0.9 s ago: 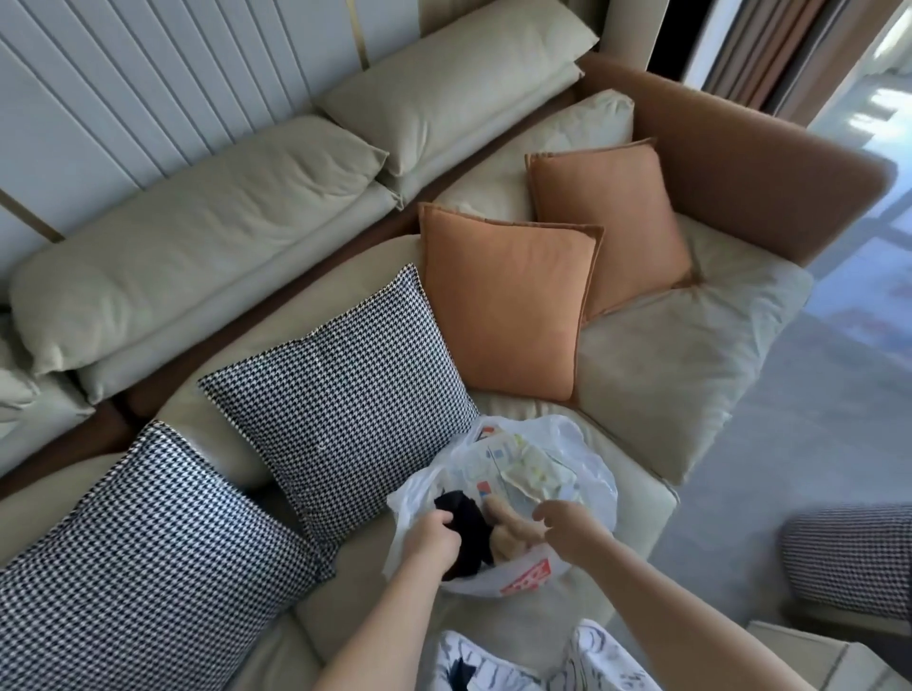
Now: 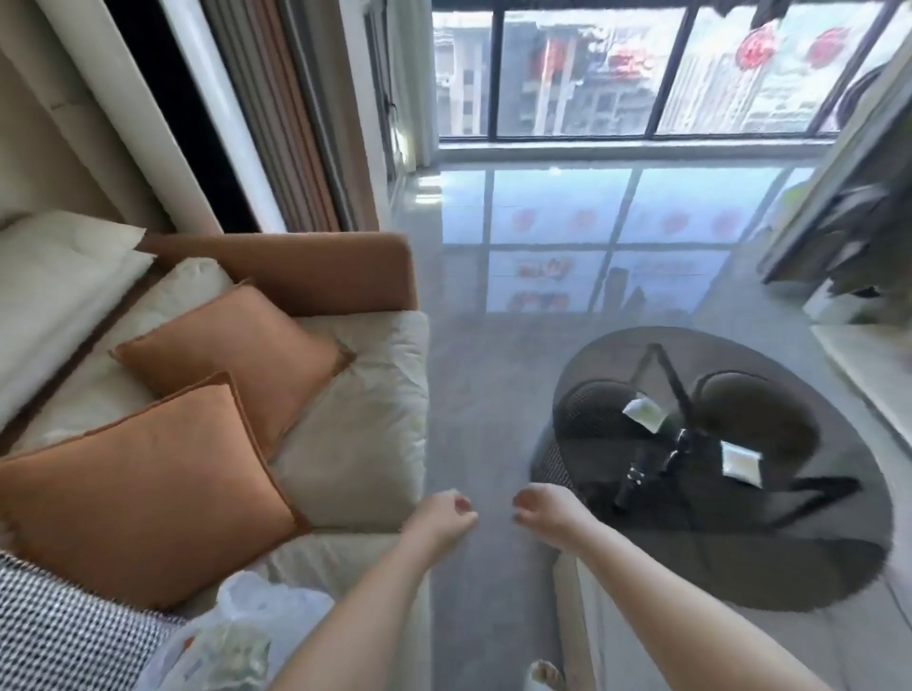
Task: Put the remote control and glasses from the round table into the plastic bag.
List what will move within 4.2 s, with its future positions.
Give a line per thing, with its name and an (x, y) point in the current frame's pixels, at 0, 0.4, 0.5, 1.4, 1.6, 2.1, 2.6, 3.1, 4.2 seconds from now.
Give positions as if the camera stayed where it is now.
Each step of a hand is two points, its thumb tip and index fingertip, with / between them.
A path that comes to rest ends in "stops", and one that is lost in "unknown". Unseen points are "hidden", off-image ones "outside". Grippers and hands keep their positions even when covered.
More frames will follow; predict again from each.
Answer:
black remote control: (630, 486) (630, 486) (630, 486) (634, 481) (628, 490) (627, 426) (630, 410) (630, 428) (552, 419)
black glasses: (677, 450) (677, 450) (677, 450) (677, 450) (677, 450) (682, 442) (680, 448) (742, 451) (620, 400)
small pale yellow packet: (646, 413) (646, 413) (646, 413) (646, 413) (646, 413) (646, 413) (652, 415) (655, 432) (578, 397)
packet of cotton swabs: (741, 463) (741, 463) (741, 463) (741, 463) (741, 463) (741, 463) (741, 463) (732, 459) (608, 405)
left hand: (476, 514)/(470, 510) (615, 477)/(602, 478) (636, 470)/(621, 475) (654, 467)/(643, 464) (648, 477)/(632, 461) (643, 421)/(637, 416) (651, 412)/(630, 397) (650, 428)/(631, 425) (577, 407)/(563, 405)
right hand: (516, 510)/(516, 507) (675, 478)/(666, 480) (703, 475)/(693, 482) (702, 460)/(700, 464) (690, 458)/(691, 462) (674, 445)/(692, 447) (674, 451)/(690, 455) (732, 454)/(761, 455) (617, 382)/(612, 401)

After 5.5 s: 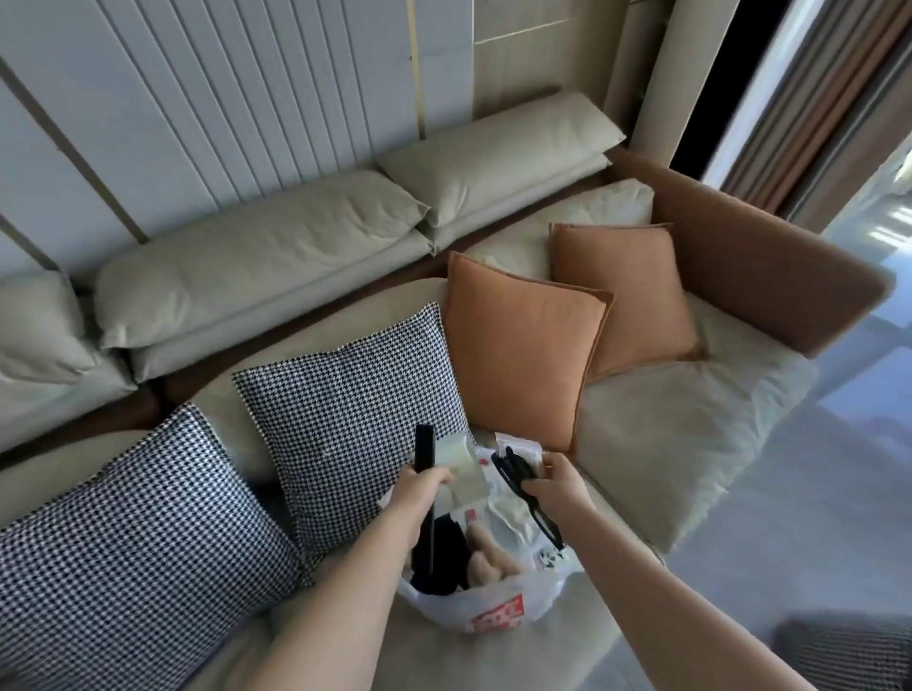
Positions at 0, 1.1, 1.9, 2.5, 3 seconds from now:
black remote control: (425, 499) (466, 472) (469, 508) (442, 474) (451, 500)
black glasses: (526, 496) (519, 514) (522, 553) (498, 529) (512, 561)
small pale yellow packet: (459, 472) (481, 486) (463, 521) hidden hidden
packet of cotton swabs: (519, 459) (527, 498) (525, 516) (482, 484) (495, 508)
white plastic bag: (482, 556) (482, 556) (488, 549) (463, 520) (473, 552)
left hand: (453, 474)/(436, 473) (452, 479)/(460, 469) (394, 489)/(398, 507) (347, 499)/(367, 479) (358, 503)/(369, 477)
right hand: (523, 484)/(529, 470) (524, 508)/(512, 498) (571, 495)/(557, 462) (550, 461)/(542, 440) (549, 479)/(538, 462)

